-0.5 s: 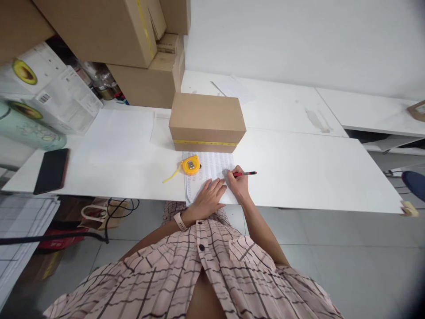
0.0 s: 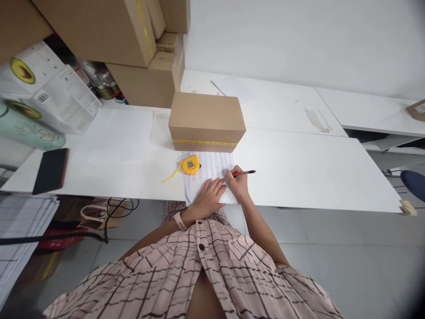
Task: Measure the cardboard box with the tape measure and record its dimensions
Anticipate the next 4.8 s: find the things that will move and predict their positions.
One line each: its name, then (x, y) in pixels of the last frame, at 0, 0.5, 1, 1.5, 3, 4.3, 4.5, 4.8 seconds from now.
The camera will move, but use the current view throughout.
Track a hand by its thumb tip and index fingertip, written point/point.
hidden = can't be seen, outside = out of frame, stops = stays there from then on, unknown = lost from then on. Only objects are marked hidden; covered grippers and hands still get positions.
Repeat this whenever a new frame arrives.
red and black pen: (242, 173) (243, 174) (243, 174) (243, 174) (253, 192) stops
yellow tape measure: (191, 165) (191, 165) (191, 165) (191, 165) (181, 127) (176, 123) (207, 169) (208, 148)
left hand: (225, 203)/(225, 186) (225, 204)/(225, 186) (225, 203)/(225, 187) (225, 203)/(225, 186) (178, 127)/(178, 114) (178, 122)/(181, 116) (210, 167)/(213, 163) (210, 138)/(213, 141)
right hand: (228, 172)/(234, 177) (228, 172)/(234, 177) (229, 171)/(234, 176) (229, 172)/(234, 177) (245, 114)/(249, 127) (245, 90)/(242, 100) (216, 87)/(216, 96) (208, 89)/(210, 97)

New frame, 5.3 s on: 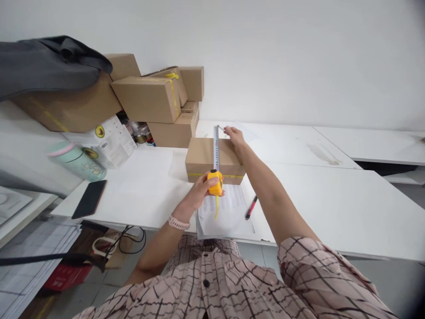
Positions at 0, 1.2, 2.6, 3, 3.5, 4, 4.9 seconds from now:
yellow tape measure: (215, 183) (217, 189) (211, 223) (213, 222) (219, 227) (209, 207) (203, 203)
left hand: (218, 179)/(217, 177) (224, 191)/(217, 178) (218, 235)/(213, 213) (218, 237)/(215, 214) (222, 241)/(221, 211) (212, 217)/(210, 194) (245, 240)/(248, 217)

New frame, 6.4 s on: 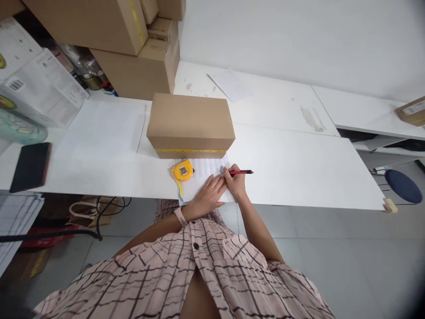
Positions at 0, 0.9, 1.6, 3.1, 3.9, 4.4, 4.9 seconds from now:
red and black pen: (239, 172) (240, 172) (241, 171) (241, 171) (243, 176) (223, 182) (213, 178)
yellow tape measure: (183, 170) (183, 170) (183, 170) (183, 170) (183, 170) (184, 170) (199, 183)
left hand: (225, 203)/(227, 183) (225, 202)/(227, 183) (225, 202)/(227, 184) (224, 202)/(227, 184) (225, 203)/(228, 185) (187, 182)/(186, 166) (197, 191)/(198, 168)
right hand: (225, 168)/(229, 175) (226, 168)/(230, 175) (227, 168)/(231, 175) (228, 167)/(231, 174) (237, 166)/(237, 165) (227, 173)/(222, 171) (211, 171)/(203, 173)

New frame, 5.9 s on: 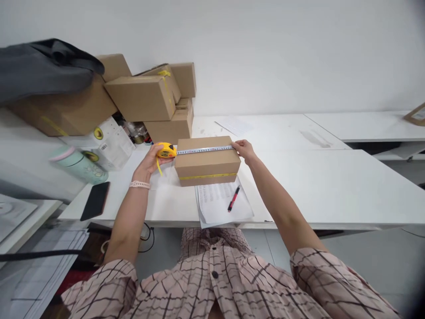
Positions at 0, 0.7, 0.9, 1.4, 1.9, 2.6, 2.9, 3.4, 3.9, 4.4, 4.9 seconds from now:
yellow tape measure: (166, 151) (166, 150) (197, 190) (216, 183) (220, 182) (169, 170) (173, 157) (224, 190) (225, 189) (223, 190) (171, 174)
cardboard box with yellow tape: (207, 160) (207, 160) (207, 160) (207, 160) (207, 160) (207, 159) (210, 153) (206, 148) (203, 149) (203, 147) (208, 156)
left hand: (165, 146)/(166, 144) (165, 148)/(166, 145) (199, 191)/(203, 180) (217, 174)/(222, 175) (222, 175)/(225, 176) (176, 170)/(173, 164) (183, 156)/(174, 149) (232, 192)/(224, 183) (235, 193)/(225, 183) (230, 195)/(220, 183) (170, 170)/(174, 165)
right hand: (232, 143)/(236, 145) (235, 141)/(238, 148) (228, 125)/(228, 132) (208, 134)/(212, 140) unknown

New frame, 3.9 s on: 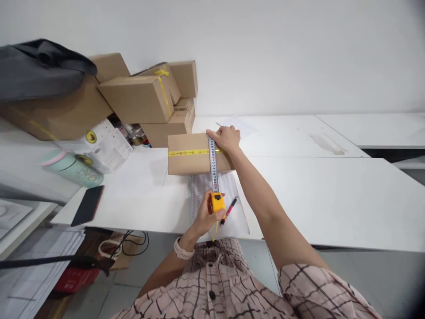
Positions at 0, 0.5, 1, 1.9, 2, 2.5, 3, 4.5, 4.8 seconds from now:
red and black pen: (229, 210) (229, 210) (229, 210) (229, 210) (229, 210) (229, 211) (243, 216) (258, 203) (257, 204)
yellow tape measure: (218, 203) (214, 206) (159, 186) (203, 251) (205, 255) (204, 209) (197, 202) stops
cardboard box with yellow tape: (200, 154) (199, 153) (203, 162) (207, 159) stops
left hand: (227, 210)/(219, 196) (221, 214)/(213, 196) (156, 183)/(164, 175) (203, 272)/(213, 235) (207, 276)/(217, 235) (209, 220)/(205, 200) (218, 221)/(219, 205) (245, 239)/(245, 216) (245, 239)/(245, 216)
right hand: (207, 131)/(216, 138) (210, 125)/(216, 133) (226, 141)/(229, 145) (274, 182)/(257, 173) (275, 192)/(259, 188) (226, 203)/(228, 206) (248, 212)/(241, 209) (242, 200)/(247, 206) (242, 200)/(247, 207)

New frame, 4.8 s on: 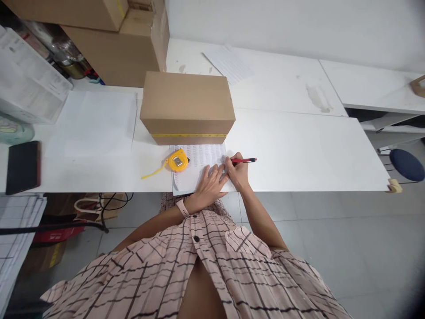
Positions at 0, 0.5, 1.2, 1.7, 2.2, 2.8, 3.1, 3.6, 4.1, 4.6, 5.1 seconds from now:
yellow tape measure: (178, 160) (178, 160) (178, 160) (178, 160) (178, 160) (178, 160) (178, 160) (178, 160) (178, 160) (179, 162) (198, 173)
left hand: (226, 191)/(228, 172) (226, 191)/(228, 173) (226, 191)/(228, 173) (226, 191)/(228, 173) (226, 191)/(228, 173) (226, 191)/(228, 174) (227, 191)/(228, 174) (227, 191)/(228, 174) (226, 191)/(228, 174) (187, 171)/(183, 157) (196, 180)/(197, 164)
right hand: (227, 157)/(232, 164) (227, 158)/(231, 164) (228, 158)/(232, 163) (228, 158)/(232, 163) (229, 157)/(233, 163) (230, 157)/(234, 163) (230, 157)/(233, 163) (230, 157)/(233, 163) (231, 157)/(234, 163) (245, 162)/(240, 151) (210, 168)/(205, 167)

